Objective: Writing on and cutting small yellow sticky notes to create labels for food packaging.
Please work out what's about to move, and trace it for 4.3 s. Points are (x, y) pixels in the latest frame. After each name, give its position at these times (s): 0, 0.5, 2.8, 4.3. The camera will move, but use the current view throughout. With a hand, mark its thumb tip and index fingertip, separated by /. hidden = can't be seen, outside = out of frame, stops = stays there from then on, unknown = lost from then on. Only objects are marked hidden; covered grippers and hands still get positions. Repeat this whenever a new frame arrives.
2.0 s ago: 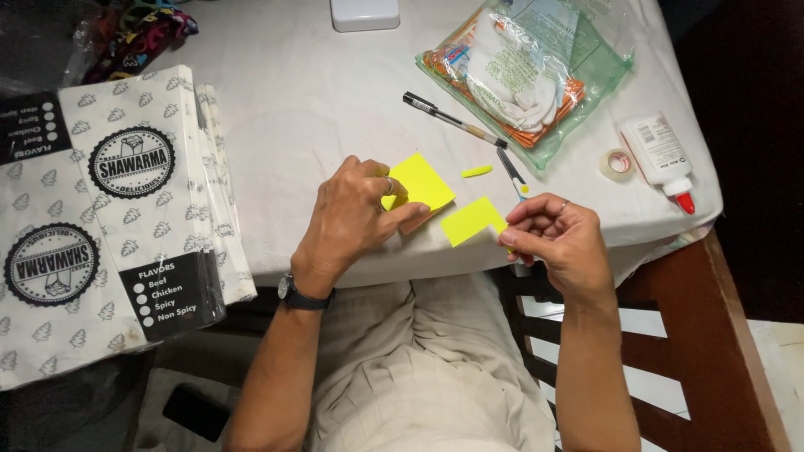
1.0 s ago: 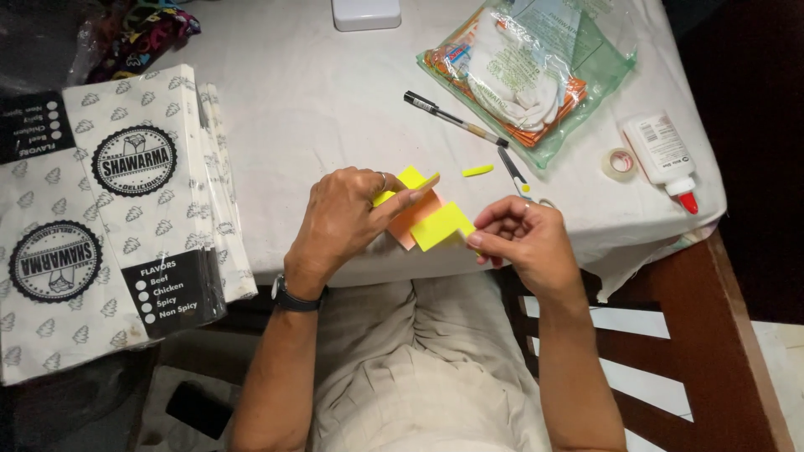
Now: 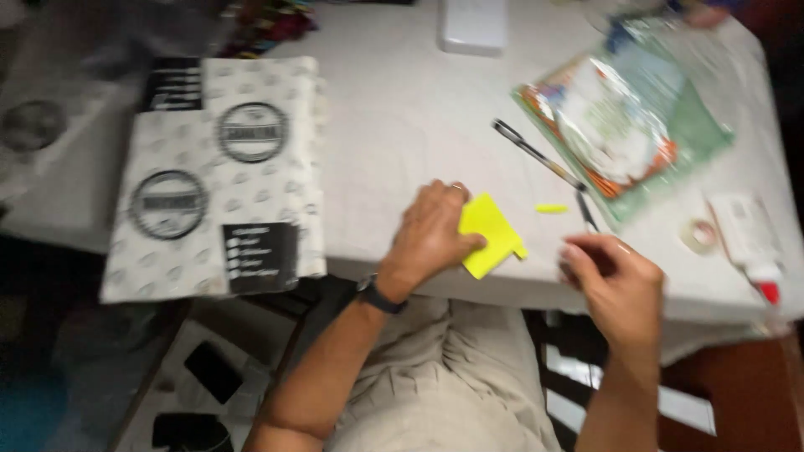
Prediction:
yellow sticky note pad: (487, 235) (423, 200) hidden hidden
notched yellow note sheet: (519, 251) (459, 206) hidden hidden
blue-handled scissors: (589, 222) (589, 222) (603, 235) (544, 272)
yellow paper strip: (550, 208) (550, 208) (550, 208) (531, 221)
left hand: (481, 243)/(465, 205) (407, 204)/(415, 176) unknown
right hand: (569, 247)/(568, 243) (602, 271)/(620, 252) (600, 264)/(616, 258) (543, 296)/(540, 298)

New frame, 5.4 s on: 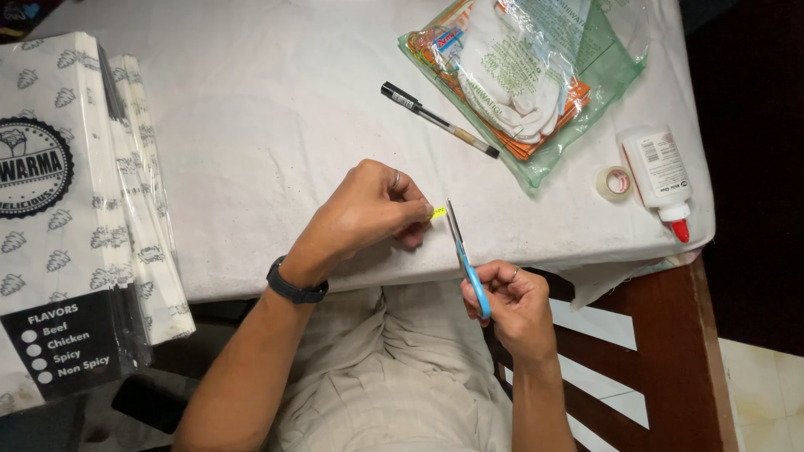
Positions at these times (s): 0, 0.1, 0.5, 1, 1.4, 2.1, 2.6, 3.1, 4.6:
blue-handled scissors: (464, 260) (467, 264) (463, 266) (451, 269) (450, 270) (455, 267) (530, 160) stops
yellow paper strip: (436, 213) (438, 208) (431, 203) (434, 224) (431, 228) (424, 233) (251, 219) (11, 201) outside
pack of shawarma wrappers: (60, 220) (60, 220) (60, 220) (60, 220) (60, 220) (60, 220) (60, 220) (60, 220) (5, 217)
left hand: (431, 212)/(428, 222) (430, 211)/(430, 219) (415, 210)/(424, 200) (416, 234)/(416, 193) (415, 234)/(417, 195) (413, 235)/(409, 199) (151, 251)/(150, 228) outside outside
right hand: (466, 289)/(466, 288) (472, 293)/(469, 292) (468, 296)/(464, 295) (455, 298)/(454, 298) (453, 298)/(453, 297) (460, 298)/(463, 295) (523, 186)/(545, 180) (523, 184)/(547, 183) (524, 179)/(546, 181)

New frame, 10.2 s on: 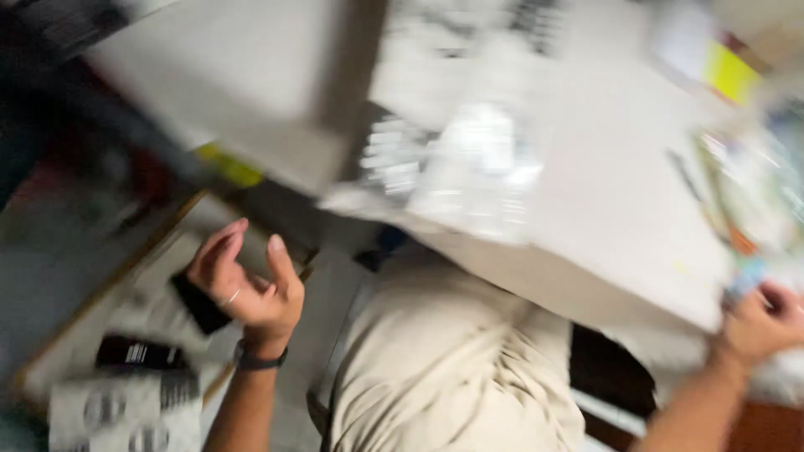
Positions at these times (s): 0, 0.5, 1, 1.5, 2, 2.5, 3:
blue-handled scissors: (746, 276) (776, 294) (744, 288) (736, 281) (725, 280) (736, 283) (782, 300)
small yellow label: (682, 266) (682, 266) hidden hidden hidden (425, 75) hidden
pack of shawarma wrappers: (459, 113) (459, 113) (459, 113) (459, 113) (459, 113) (459, 113) (475, 124)
left hand: (270, 242)/(237, 244) (696, 251)/(719, 251) (673, 276)/(675, 272) (678, 263)/(678, 288) (486, 86)/(474, 102) (439, 76)/(439, 63) (463, 89)/(459, 87)
right hand: (755, 294)/(766, 291) (745, 296)/(763, 304) (722, 294)/(745, 299) (719, 289)/(741, 293) (710, 293)/(723, 289) (730, 297)/(747, 296) (749, 312)/(758, 319)

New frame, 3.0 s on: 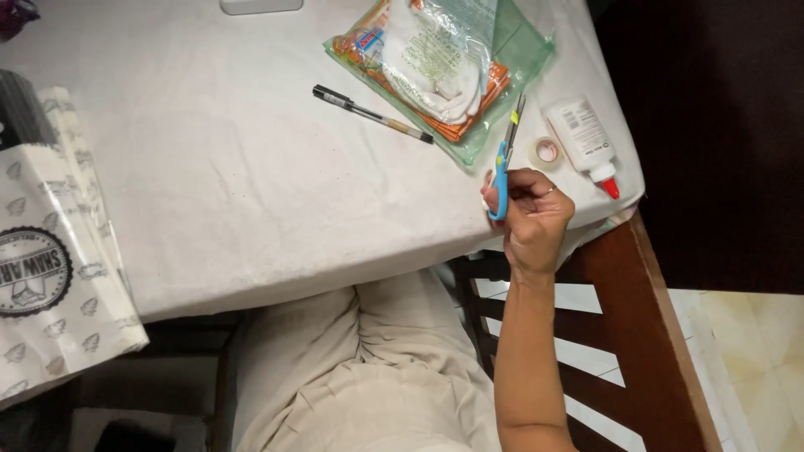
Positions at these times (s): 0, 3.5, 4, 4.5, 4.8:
blue-handled scissors: (505, 153) hidden hidden hidden (346, 194)
small yellow label: (515, 118) hidden hidden hidden (316, 134)
pack of shawarma wrappers: (44, 239) outside outside outside outside
left hand: (8, 212)/(39, 194) outside outside outside outside

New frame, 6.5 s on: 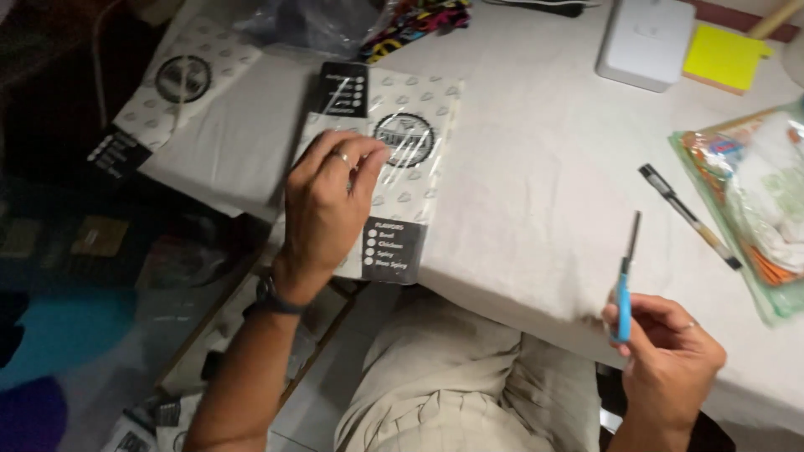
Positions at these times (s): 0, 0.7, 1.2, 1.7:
left hand: (389, 151)/(381, 149) (362, 157)/(370, 163) (363, 183)/(366, 161) (363, 189)/(368, 154)

